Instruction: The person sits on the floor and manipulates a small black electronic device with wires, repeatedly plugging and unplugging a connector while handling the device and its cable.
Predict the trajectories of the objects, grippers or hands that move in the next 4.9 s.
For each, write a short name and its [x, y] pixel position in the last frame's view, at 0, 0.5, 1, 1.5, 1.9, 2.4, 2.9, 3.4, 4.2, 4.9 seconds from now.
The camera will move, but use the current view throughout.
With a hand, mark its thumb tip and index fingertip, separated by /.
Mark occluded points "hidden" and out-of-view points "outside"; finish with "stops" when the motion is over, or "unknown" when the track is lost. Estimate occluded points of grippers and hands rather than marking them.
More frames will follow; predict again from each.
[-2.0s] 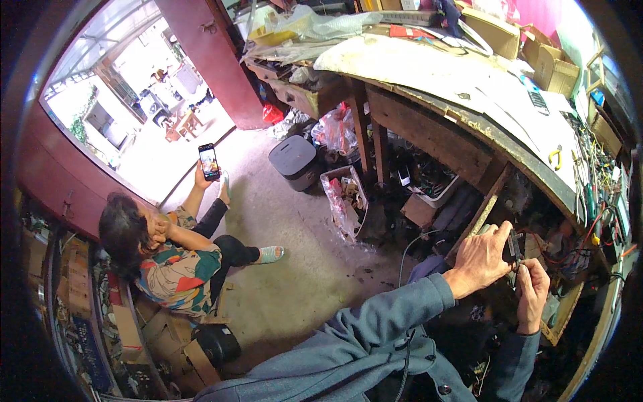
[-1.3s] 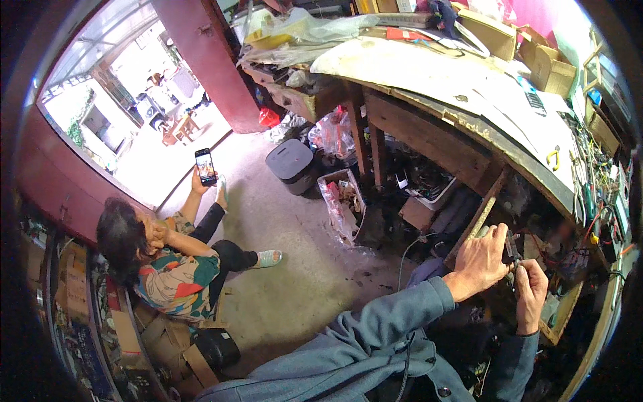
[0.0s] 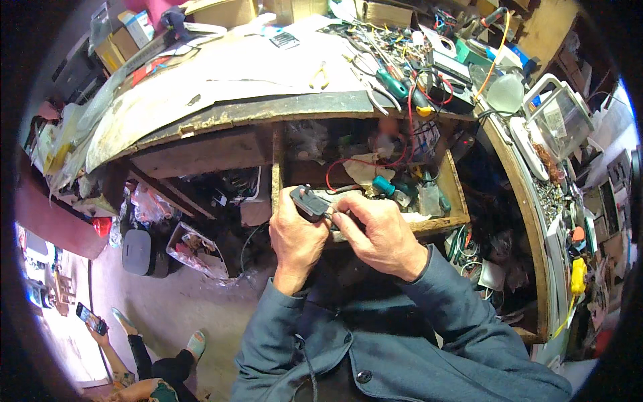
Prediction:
black power adapter with cable: [309, 203] [297, 210] [295, 211] [291, 212] [287, 207] [282, 204] [283, 199] [287, 196] [295, 199] [298, 201]
small dark-handled screwdriver: [332, 210] [326, 213] [321, 216] [315, 219] [313, 213] [308, 209] [306, 206] [303, 201] [313, 183] [320, 192]
left hand: [328, 207]/[302, 190] [317, 211]/[295, 197] [312, 211]/[292, 198] [311, 213]/[289, 197] [305, 209]/[285, 194] [302, 208]/[281, 195] [302, 200]/[286, 194] [303, 195]/[289, 193] [316, 193]/[298, 195] [319, 200]/[300, 195]
right hand: [336, 219]/[340, 214] [325, 234]/[334, 231] [322, 234]/[330, 233] [319, 228]/[321, 224] [315, 219]/[323, 223] [308, 217]/[312, 219] [306, 210]/[316, 215] [309, 195]/[313, 199] [313, 185]/[313, 190] [319, 195]/[318, 198]

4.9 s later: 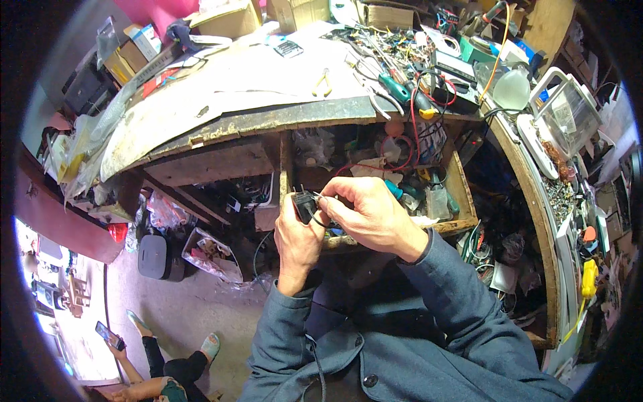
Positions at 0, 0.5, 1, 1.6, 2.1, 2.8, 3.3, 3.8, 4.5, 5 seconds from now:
black power adapter with cable: [305, 206] [307, 206] [309, 207] [312, 209] [333, 203] [345, 198] stops
small dark-handled screwdriver: [325, 198] [328, 200] [335, 212] [335, 213] hidden hidden hidden hidden hidden hidden
left hand: [326, 205]/[308, 201] [330, 207]/[308, 200] [331, 213]/[306, 196] [335, 217]/[312, 199] [336, 216]/[316, 199] [343, 208]/[322, 196] stops
right hand: [324, 201]/[324, 203] [326, 205]/[327, 207] [329, 216]/[331, 215] [329, 217]/[333, 219] [343, 214]/[348, 215] [357, 200]/[366, 208] [360, 203]/[370, 211] stops

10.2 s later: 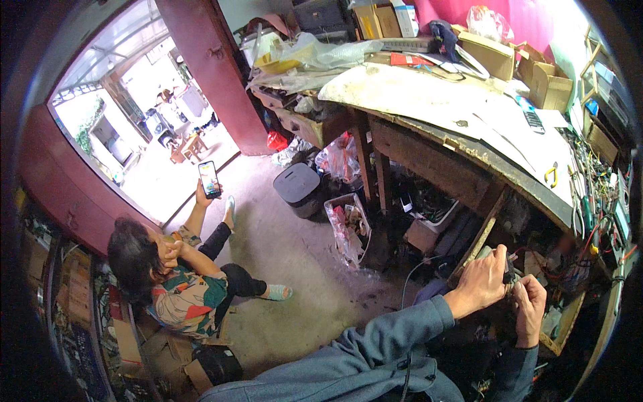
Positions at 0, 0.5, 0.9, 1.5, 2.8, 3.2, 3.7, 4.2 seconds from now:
black power adapter with cable: [508, 271] [504, 269] [506, 251] [497, 248] [497, 255] [496, 257] [491, 250] [490, 248]
small dark-handled screwdriver: hidden hidden [522, 273] [519, 264] [512, 279] [509, 282] [504, 274] [504, 269]
left hand: [501, 277]/[498, 256] [499, 282]/[498, 257] [515, 270]/[509, 248] [507, 263]/[497, 257] [504, 267]/[502, 245] [503, 268]/[500, 246] [495, 262]/[496, 244] [495, 260]/[493, 242]
right hand: [517, 282]/[518, 292] [512, 286]/[511, 293] [520, 275]/[516, 276] [518, 267]/[516, 262] [510, 281]/[510, 276] [506, 281]/[509, 282] [502, 279]/[508, 279] [500, 274]/[508, 274]

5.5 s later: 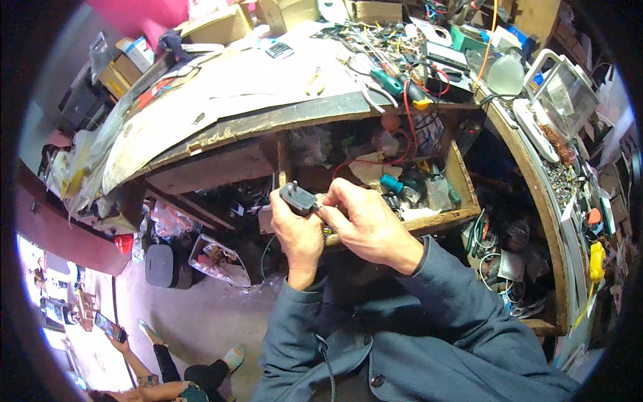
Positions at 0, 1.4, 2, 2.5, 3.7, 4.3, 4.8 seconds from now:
black power adapter with cable: [298, 199] [309, 200] [311, 200] [312, 200] [319, 199] [315, 201] [321, 203]
small dark-handled screwdriver: [323, 207] [339, 205] [341, 203] [338, 204] [351, 189] [336, 205] [347, 199]
left hand: [318, 199]/[298, 193] [333, 203]/[309, 186] [330, 206]/[310, 186] [333, 208]/[312, 188] [310, 203]/[314, 177] [306, 202]/[309, 176] [308, 210]/[314, 181]
right hand: [324, 207]/[330, 204] [328, 211]/[327, 199] [324, 210]/[328, 202] [324, 212]/[329, 203] [357, 188]/[352, 181] [330, 216]/[333, 194] [336, 217]/[339, 196]

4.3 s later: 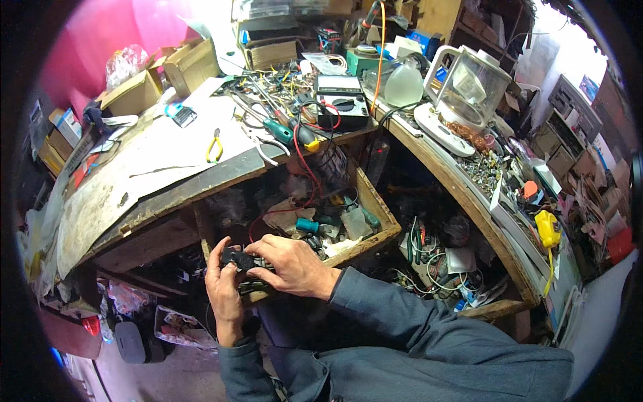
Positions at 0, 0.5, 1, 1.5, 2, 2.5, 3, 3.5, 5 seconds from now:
black power adapter with cable: [238, 260] [244, 261] [245, 260] [244, 251] [238, 263] [245, 263] [247, 267] [251, 272] [244, 273]
small dark-handled screwdriver: [257, 260] [265, 253] [273, 245] [281, 238] [350, 203] [358, 207] [330, 244] [365, 198] hidden
small clear plastic bag: [355, 223] [355, 223] [355, 223] [355, 223] [355, 223] [355, 223] [355, 223] [355, 223] [340, 205]
left hand: [231, 263]/[228, 237] [234, 270]/[234, 241] [241, 264]/[233, 240] [246, 259]/[235, 252] [249, 264]/[232, 259] [257, 265]/[245, 251] [259, 269]/[247, 254] [262, 275]/[251, 261] [255, 272]/[240, 261]
right hand: [255, 272]/[252, 251] [260, 271]/[258, 251] [261, 270]/[256, 249] [284, 245]/[283, 229] [358, 216]/[361, 216] [360, 211]/[358, 210] [346, 242]/[331, 241] [369, 207]/[364, 199] [349, 194]/[352, 191]

